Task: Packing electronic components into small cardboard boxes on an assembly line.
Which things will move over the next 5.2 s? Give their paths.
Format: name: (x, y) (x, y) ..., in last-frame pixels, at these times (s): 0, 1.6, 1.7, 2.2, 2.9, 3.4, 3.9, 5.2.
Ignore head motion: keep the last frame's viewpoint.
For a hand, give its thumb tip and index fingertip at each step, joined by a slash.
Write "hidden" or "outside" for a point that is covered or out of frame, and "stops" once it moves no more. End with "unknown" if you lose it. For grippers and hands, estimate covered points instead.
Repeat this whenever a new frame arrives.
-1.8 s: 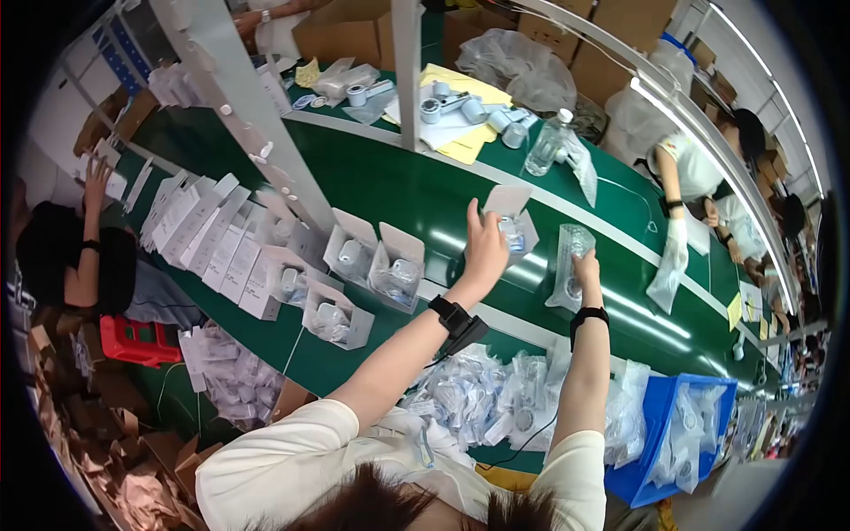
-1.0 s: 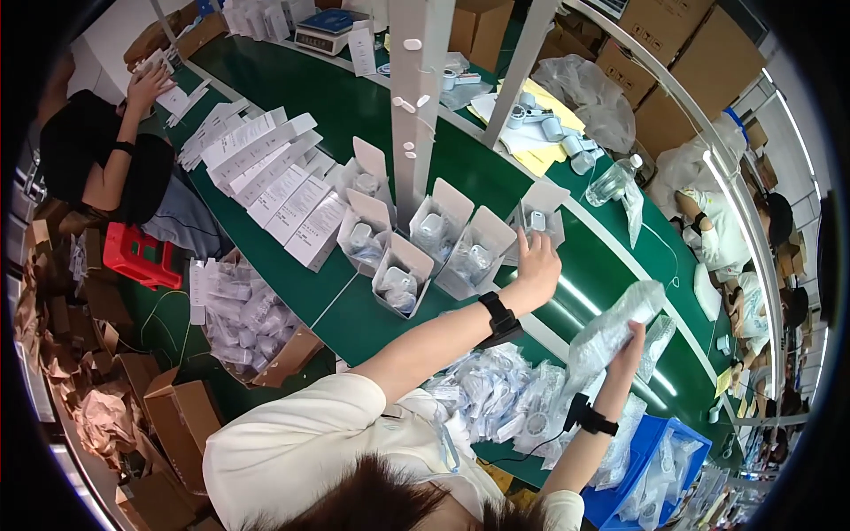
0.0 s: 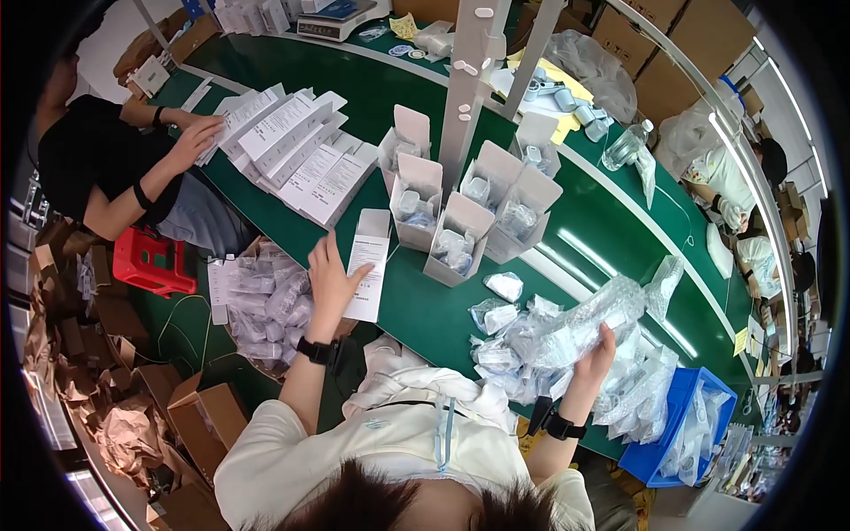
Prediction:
white cardboard box: (368, 265) (424, 315) (405, 323) (391, 309) (415, 318) (447, 320) (436, 315) (596, 268)
white cardboard box: (339, 186) (339, 186) (339, 186) (339, 186) (339, 186) (339, 186) (339, 186) (360, 245)
bubble-wrapped device: (580, 327) (441, 323) (419, 327) (391, 309) (430, 327) (452, 329) (439, 320) (622, 269)
bubble-wrapped device: (663, 285) (663, 285) (635, 246) (619, 259) (619, 342) (619, 342) (619, 342) hidden
small accessory packet: (503, 285) (503, 285) (503, 285) (503, 285) (503, 285) (498, 282) (483, 314) hidden
left hand: (368, 268)/(332, 230) (428, 343)/(401, 310) (401, 345)/(385, 311) (382, 324)/(365, 289) (410, 345)/(388, 306) (436, 345)/(422, 297) (427, 310)/(422, 303) (359, 298)/(342, 266)
right hand: (603, 328)/(601, 308) (578, 280)/(598, 261) (600, 258)/(621, 241) (624, 250)/(629, 247) (656, 418)/(663, 405) (508, 292)/(516, 276) (498, 327)/(498, 315) (586, 313)/(602, 272)

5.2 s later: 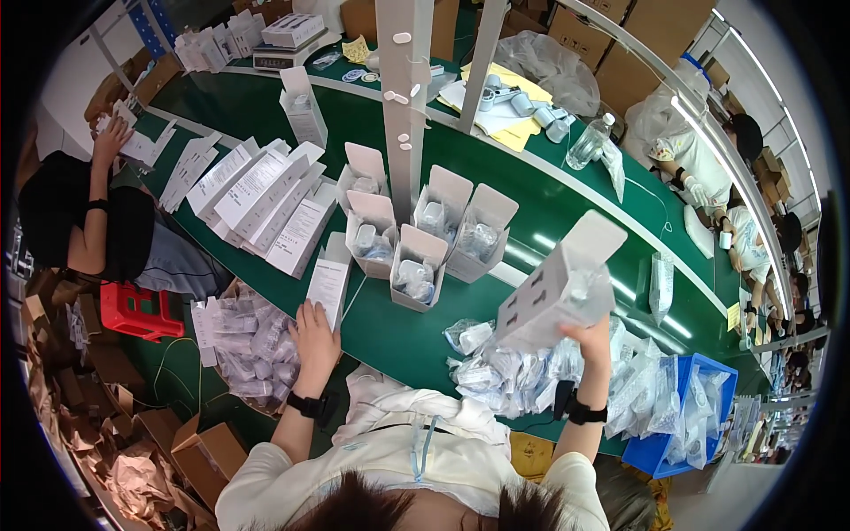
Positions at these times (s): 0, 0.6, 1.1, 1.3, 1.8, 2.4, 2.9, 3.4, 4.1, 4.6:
white cardboard box: (558, 288) (356, 107) stops
white cardboard box: (479, 235) (479, 235) (574, 258) (605, 226) (573, 205) stops
white cardboard box: (417, 271) (398, 281) (458, 329) (537, 263) (528, 181) stops
white cardboard box: (328, 281) (326, 309) (326, 309) (326, 309) (326, 309) (327, 300) (313, 328) (483, 306) (448, 297) (456, 294)
bubble-wrapped device: (584, 287) (550, 166) (550, 166) (550, 166) (550, 166) (550, 166) hidden hidden hidden hidden
bubble-wrapped device: (660, 285) (660, 285) (660, 285) (660, 285) (628, 258) (614, 290) (551, 335) (548, 325) (456, 310) (463, 304)
left hand: (335, 332)/(314, 303) (418, 316)/(373, 287) (446, 366)/(441, 309) (534, 306)/(512, 259) (537, 246)/(517, 212) (323, 290)/(297, 269) (319, 341)/(303, 290) (465, 339)/(464, 304) (440, 331)/(425, 285) (444, 314)/(441, 303)
right hand: (559, 327)/(574, 281) (487, 268)/(529, 226) (569, 278)/(588, 254) (588, 239)/(617, 224) (613, 271)/(634, 257) (627, 294)/(618, 281) (583, 334)/(573, 313) (579, 330)/(590, 315) (577, 325)/(585, 313) (541, 333)/(548, 328)

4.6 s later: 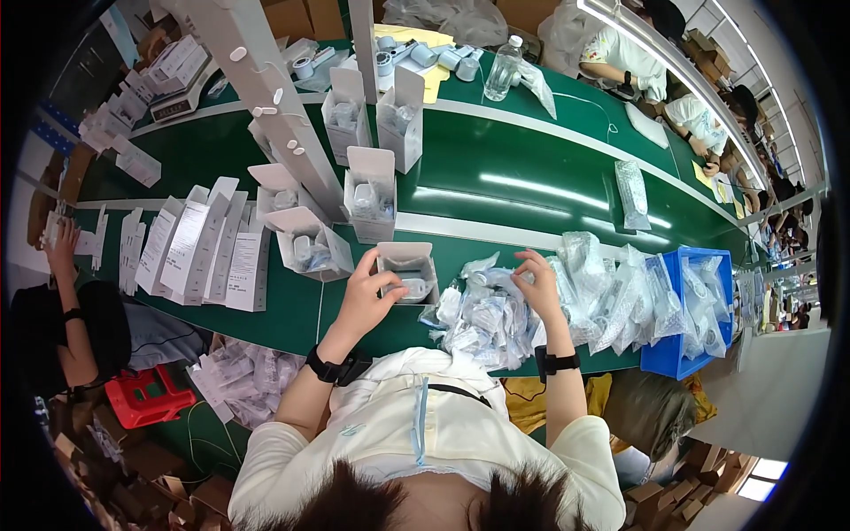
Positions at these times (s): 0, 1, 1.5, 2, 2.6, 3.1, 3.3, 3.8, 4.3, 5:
white cardboard box: (406, 273) (405, 280) (501, 150) (487, 129) stops
white cardboard box: (247, 265) (248, 258) (278, 311) (285, 354) (336, 339) (456, 229) (438, 228) (412, 256) (399, 267) (393, 265)
bubble-wrapped device: (412, 284) (397, 279) (505, 145) (488, 128) (488, 128) (488, 128) (488, 128) (488, 128) (488, 128) hidden
bubble-wrapped device: (632, 194) (632, 194) (632, 194) (584, 176) (546, 195) (518, 231) (487, 232) (410, 277) (390, 282) (384, 272)
small accessory packet: (499, 279) (403, 304) (500, 157) (483, 137) (483, 137) hidden hidden hidden hidden hidden
small accessory packet: hidden hidden (448, 278) (448, 278) (448, 278) hidden hidden hidden (444, 293) (384, 297)
left hand: (405, 294)/(398, 284) (264, 283)/(249, 271) (297, 354)/(272, 318) (287, 338)/(263, 312) (330, 392)/(329, 322) (459, 288)/(437, 242) (450, 284)/(412, 243) (425, 297)/(384, 264) (391, 291)/(381, 278) (379, 268)/(370, 259)
right hand: (514, 275)/(518, 268) (415, 309)/(432, 262) (487, 175)/(515, 148) (581, 173)/(606, 159) (536, 192)/(552, 156) (542, 228)/(560, 229) (492, 238)/(541, 227) (427, 294)/(422, 271) (460, 281)/(454, 267) (408, 299)/(389, 277)

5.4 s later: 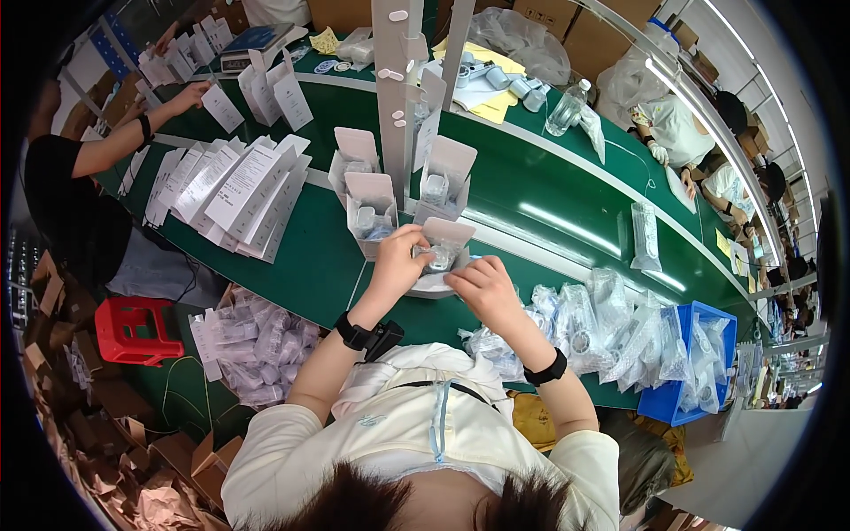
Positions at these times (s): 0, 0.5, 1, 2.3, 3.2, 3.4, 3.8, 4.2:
white cardboard box: (442, 259) (439, 258) (432, 260) (463, 204) (468, 194) stops
white cardboard box: hidden hidden (252, 188) (245, 179) (476, 307) (475, 310) (482, 290) (491, 263)
bubble-wrapped device: (440, 258) (437, 258) (430, 258) (456, 202) (460, 196) stops
bubble-wrapped device: (645, 236) (645, 236) (645, 236) (645, 236) (574, 190) (566, 186) (607, 220) (577, 262)
small accessory packet: (433, 280) (434, 275) (431, 278) (458, 224) hidden hidden hidden hidden
left hand: (430, 256)/(423, 245) (426, 257)/(422, 245) (373, 259)/(348, 232) (236, 220)/(215, 178) (466, 317)/(467, 265) (480, 307)/(487, 264) (475, 312)/(499, 261) (474, 297)/(480, 257)
right hand: (461, 294)/(448, 281) (449, 305)/(445, 279) (466, 291)/(473, 265) (451, 243)/(470, 200) (561, 200)/(570, 193) (551, 193)/(564, 186) (628, 219)/(624, 205) (593, 263)/(606, 255)

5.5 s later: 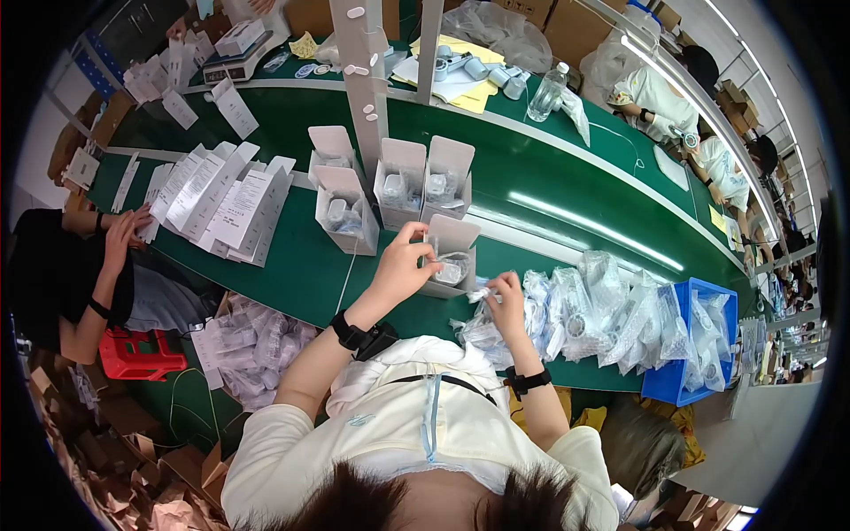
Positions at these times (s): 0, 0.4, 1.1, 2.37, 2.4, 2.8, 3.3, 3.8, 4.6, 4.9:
white cardboard box: (450, 259) (447, 258) (445, 253) (527, 158) (528, 161) (329, 101) stops
white cardboard box: hidden hidden (216, 190) (204, 189) (207, 183) (465, 286) (487, 270) (484, 253) (491, 251) (461, 270)
bubble-wrapped device: (452, 269) (448, 260) (442, 257) (528, 152) (529, 156) (533, 127) (533, 127) (533, 127) hidden hidden
bubble-wrapped device: hidden hidden hidden hidden hidden hidden hidden (607, 279) (489, 251) (461, 280)
small accessory packet: (483, 292) (444, 271) (436, 276) (534, 169) (535, 173) hidden hidden hidden hidden hidden
left hand: (440, 270)/(430, 265) (435, 248)/(425, 244) (437, 248)/(427, 244) (211, 208)/(184, 176) (210, 208)/(180, 179) (438, 333)/(424, 267) (475, 314)/(482, 264) (476, 289)/(474, 250) (483, 292)/(463, 253) (452, 303)/(451, 253)
right hand: (488, 297)/(491, 284) (467, 282)/(462, 269) (446, 293)/(448, 279) (522, 169)/(551, 158) (520, 173)/(553, 160) (458, 356)/(465, 285) (606, 258)/(622, 247) (617, 266)/(640, 248) (490, 259)/(507, 237) (537, 277)/(543, 265)

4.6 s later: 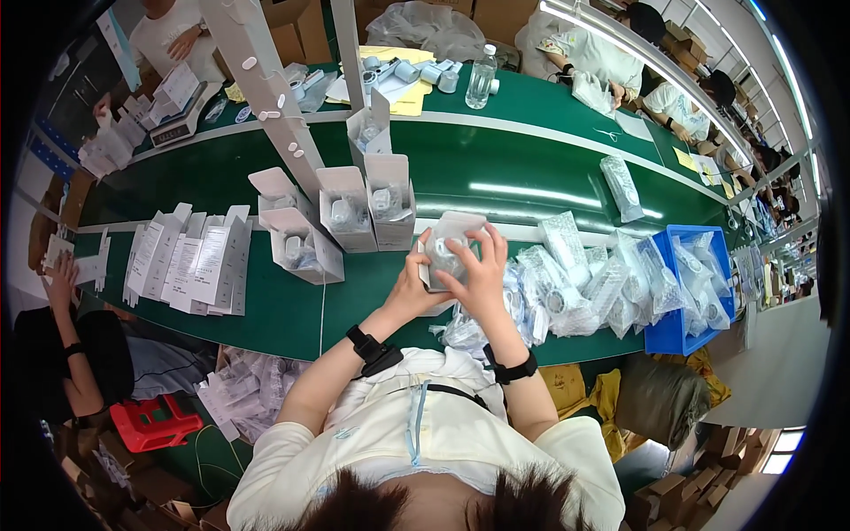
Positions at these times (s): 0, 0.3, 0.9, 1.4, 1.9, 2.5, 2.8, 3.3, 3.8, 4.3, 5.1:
white cardboard box: (450, 252) (425, 278) (427, 278) (429, 282) (425, 275) (426, 278) (419, 286) (483, 198) (442, 124) stops
white cardboard box: hidden hidden hidden hidden hidden (211, 261) (211, 261) (220, 293) (281, 335) (275, 336) (438, 254)
bubble-wrapped device: (449, 252) (428, 287) (427, 274) (429, 278) (423, 275) (425, 277) (420, 285) (493, 194) (441, 115) stops
bubble-wrapped device: (622, 189) (622, 189) (622, 189) (622, 189) (622, 189) (622, 189) (622, 189) (622, 189) (622, 189) (497, 172) (509, 246)
small accessory packet: hidden hidden (512, 243) (514, 259) (423, 296) (423, 301) (424, 305) (486, 212) (439, 127) (439, 127) hidden
left hand: (454, 294)/(425, 260) (424, 312)/(411, 263) (421, 288)/(408, 282) (422, 288)/(409, 282) (414, 277)/(408, 273) (411, 311)/(410, 279) (260, 262)/(240, 244) (233, 343)/(198, 311) (268, 350)/(249, 348) (270, 327)/(250, 316) (432, 295)/(431, 255)
right hand: (450, 261)/(460, 235) (508, 265)/(512, 252) (513, 238)/(517, 235) (513, 263)/(517, 248) (424, 311)/(420, 295) (426, 314)/(427, 294) (433, 326)/(432, 294) (482, 246)/(504, 203) (512, 176)/(517, 154) (497, 178)/(503, 159) (557, 241)/(551, 222)

